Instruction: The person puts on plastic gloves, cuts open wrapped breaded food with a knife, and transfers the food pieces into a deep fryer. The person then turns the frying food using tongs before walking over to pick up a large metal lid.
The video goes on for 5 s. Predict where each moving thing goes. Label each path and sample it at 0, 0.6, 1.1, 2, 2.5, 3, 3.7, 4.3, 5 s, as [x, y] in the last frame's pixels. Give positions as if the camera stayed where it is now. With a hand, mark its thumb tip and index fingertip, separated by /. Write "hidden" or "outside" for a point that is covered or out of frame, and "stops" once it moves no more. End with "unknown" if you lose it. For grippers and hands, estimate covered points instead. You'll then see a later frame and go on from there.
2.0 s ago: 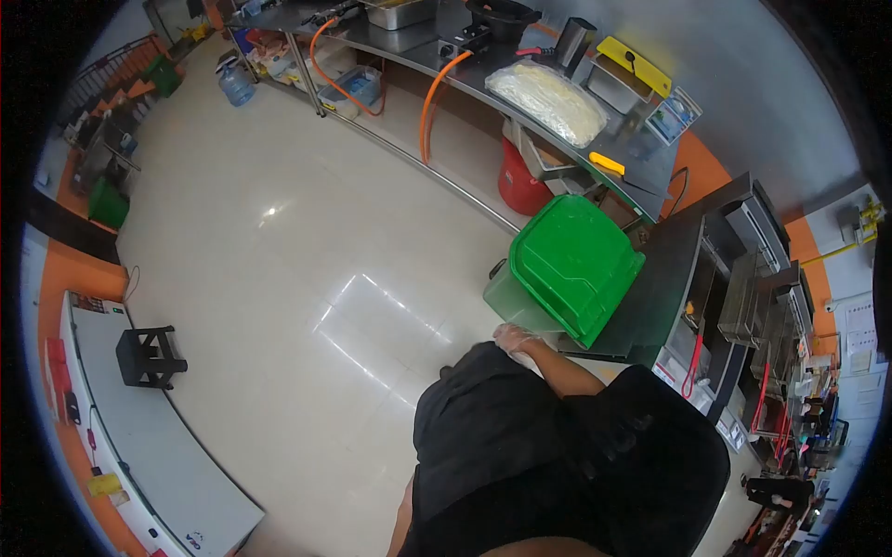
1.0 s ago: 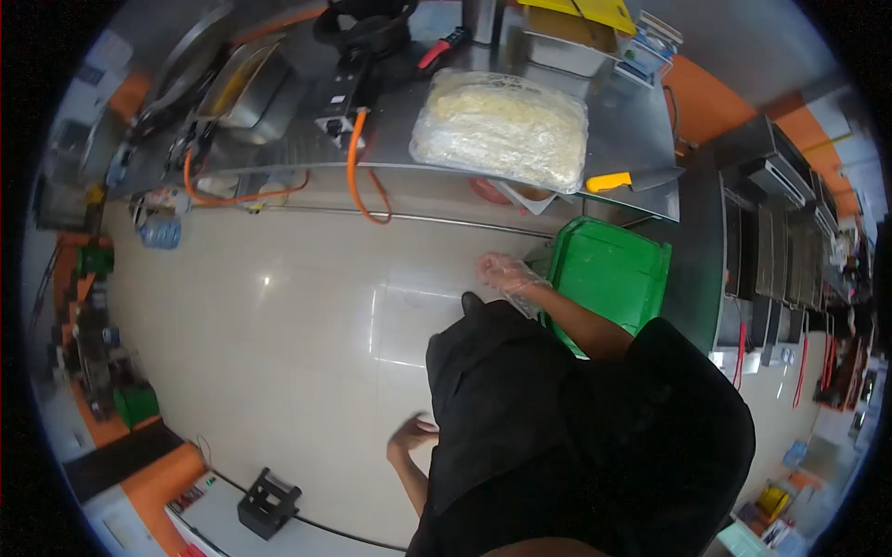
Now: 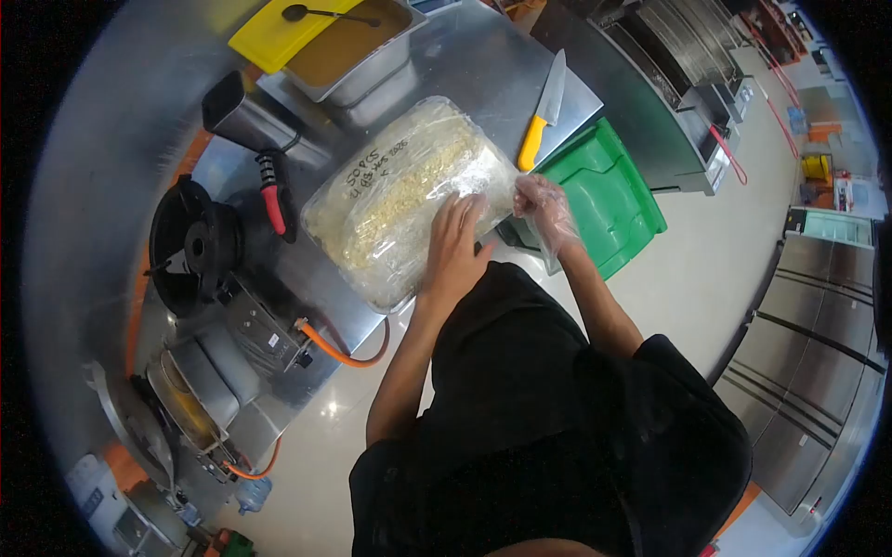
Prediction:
left hand: [489, 237]/[481, 198] [430, 142]/[444, 136] [403, 163]/[409, 147] [343, 327]/[358, 305] [370, 219]/[360, 202] [401, 180]/[399, 169] [394, 167]/[389, 162] [391, 160]/[389, 160] [390, 157]/[386, 156]
right hand: [520, 185]/[515, 190] [495, 130]/[489, 133] [421, 91]/[413, 86] [331, 135]/[333, 127] [462, 142]/[451, 131] [457, 144]/[453, 131] [455, 146]/[454, 131] [456, 178]/[458, 161] [452, 200]/[458, 182]

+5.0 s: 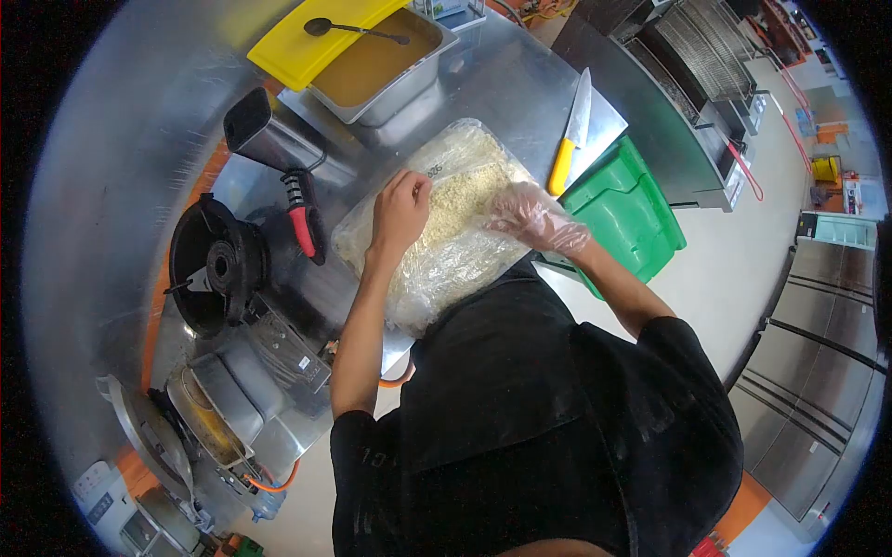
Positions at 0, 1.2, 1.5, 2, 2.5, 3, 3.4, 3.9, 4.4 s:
crumpled clear plastic piece: hidden hidden hidden hidden [367, 294] [364, 245] [302, 376] [296, 407] [312, 251]
left hand: [428, 184]/[424, 183] [388, 208]/[386, 195] [350, 277]/[334, 269] [366, 299]/[362, 298] [343, 285]/[353, 275] [301, 232]/[317, 210] [324, 324]/[330, 308] [365, 345]/[371, 329] [300, 319]/[300, 314]
right hand: [490, 229]/[495, 210] [518, 263]/[519, 256] [500, 246]/[500, 236] [465, 238]/[461, 224] [390, 291]/[348, 219] [400, 244]/[393, 226] [315, 430]/[314, 416] [298, 463]/[298, 449] [334, 217]/[339, 201]

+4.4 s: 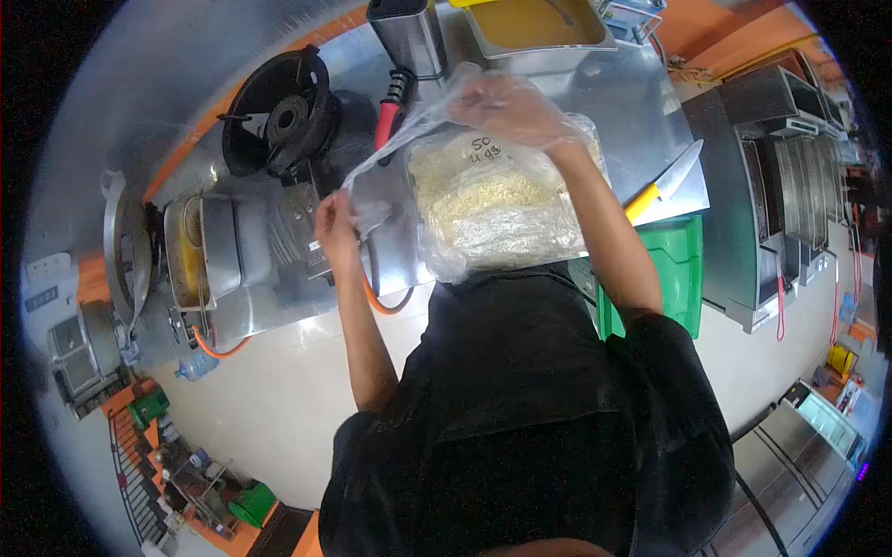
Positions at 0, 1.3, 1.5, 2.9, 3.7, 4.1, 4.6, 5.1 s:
crumpled clear plastic piece: [397, 142] [348, 245] [371, 219] [618, 293] [639, 308] stops
left hand: [343, 199]/[344, 195] [369, 236]/[347, 229] [409, 204]/[383, 180] [602, 238]/[607, 214] [665, 219]/[664, 219] [657, 214]/[649, 183] [580, 154]/[593, 158] [509, 128]/[522, 137]
right hand: [448, 120]/[455, 111] [386, 263]/[381, 236] [421, 233]/[424, 217] [663, 295]/[662, 287] [678, 316]/[688, 319] [675, 245]/[683, 242] [643, 211]/[653, 195] [630, 171]/[596, 148]

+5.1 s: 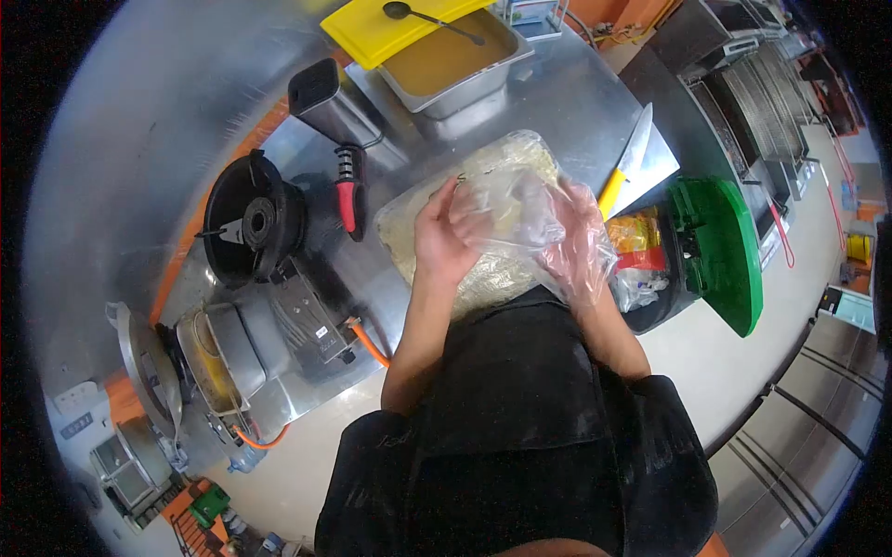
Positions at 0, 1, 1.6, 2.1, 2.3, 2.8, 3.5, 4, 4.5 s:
left hand: [447, 186]/[461, 191] [388, 205]/[420, 174] [330, 214]/[358, 169] [313, 201]/[357, 148] [313, 202]/[366, 145] [312, 200]/[358, 140] [297, 197]/[354, 126] [281, 216]/[341, 122] [284, 212]/[344, 113]
right hand: [572, 186]/[533, 176] [426, 222]/[423, 200] [415, 244]/[405, 232] [413, 260]/[398, 240] [398, 255]/[378, 224] [409, 262]/[382, 238] [402, 273]/[387, 256] [399, 296]/[383, 279] [401, 293]/[377, 260]

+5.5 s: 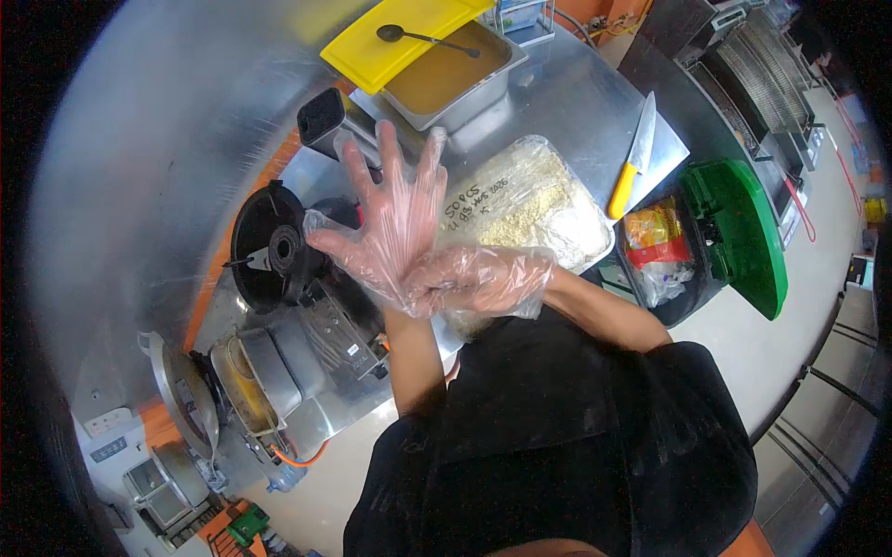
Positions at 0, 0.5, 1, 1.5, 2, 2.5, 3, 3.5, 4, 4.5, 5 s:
yellow-handled knife: [636, 157] [636, 157] [636, 157] [636, 157] [636, 157] [636, 157] [633, 158] [647, 167] [619, 192] [616, 221] [643, 230]
labeled plastic wrap: [520, 214] [520, 214] [520, 214] [520, 214] [520, 214] [520, 214] [506, 229] [499, 236] [506, 230] stops
left hand: [305, 239]/[350, 134] [304, 234]/[334, 148] [274, 246]/[289, 164] [263, 254]/[273, 177] [259, 261]/[267, 186] [270, 262]/[279, 191] [532, 264]/[520, 233] [521, 270]/[508, 241] [536, 272]/[532, 257] [562, 294]/[561, 277] [558, 277]/[558, 266]
right hand: [426, 309]/[404, 293] [425, 295]/[424, 277] [428, 286]/[423, 273] [396, 364]/[367, 325] [277, 247]/[288, 172] [417, 290]/[412, 263] [620, 187]/[634, 186] [634, 202]/[629, 203] [621, 239]/[618, 241] [622, 250]/[615, 269] [645, 263]/[642, 278]

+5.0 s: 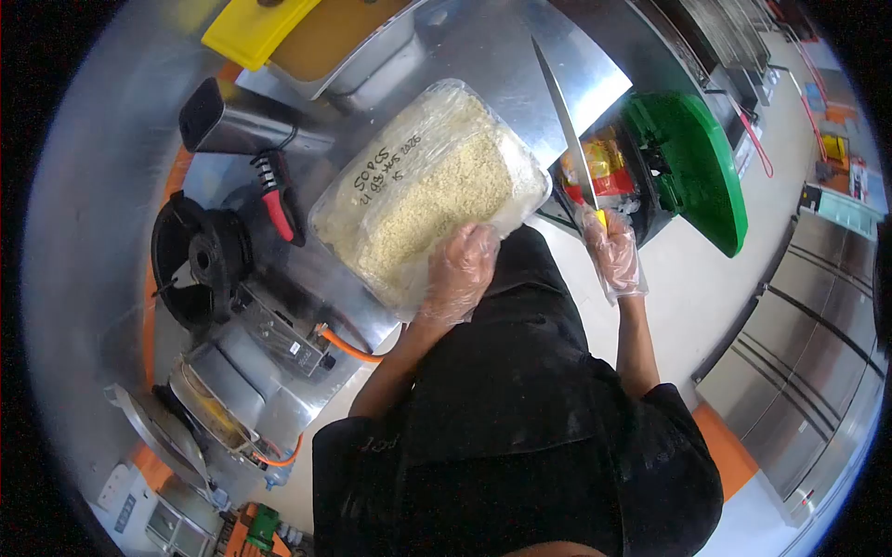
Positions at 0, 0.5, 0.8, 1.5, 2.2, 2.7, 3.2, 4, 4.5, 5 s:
yellow-handled knife: [585, 178] [597, 200] [577, 188] [604, 183] [631, 175] [606, 101] [609, 85] [611, 77] [610, 154] [560, 207]
labeled plastic wrap: [425, 192] [451, 180] [431, 186] [458, 193] [484, 177] [487, 165] [491, 157] [487, 161] [447, 176] [439, 191]
left hand: [492, 241]/[490, 229] [479, 215]/[470, 210] [441, 272]/[438, 256] [466, 154]/[454, 137] [460, 135]/[461, 128] [463, 133]/[466, 122] [460, 122]/[461, 116] [445, 106]/[441, 101] [395, 234]/[365, 206] [381, 223]/[382, 201]
right hand: [591, 215]/[588, 229] [599, 239]/[594, 262] [582, 229]/[580, 247] [610, 223]/[616, 215] [619, 215]/[625, 205] [614, 121]/[616, 103] [614, 103]/[610, 85] [627, 93]/[625, 82] [615, 200]/[613, 206] [558, 244]/[562, 251]

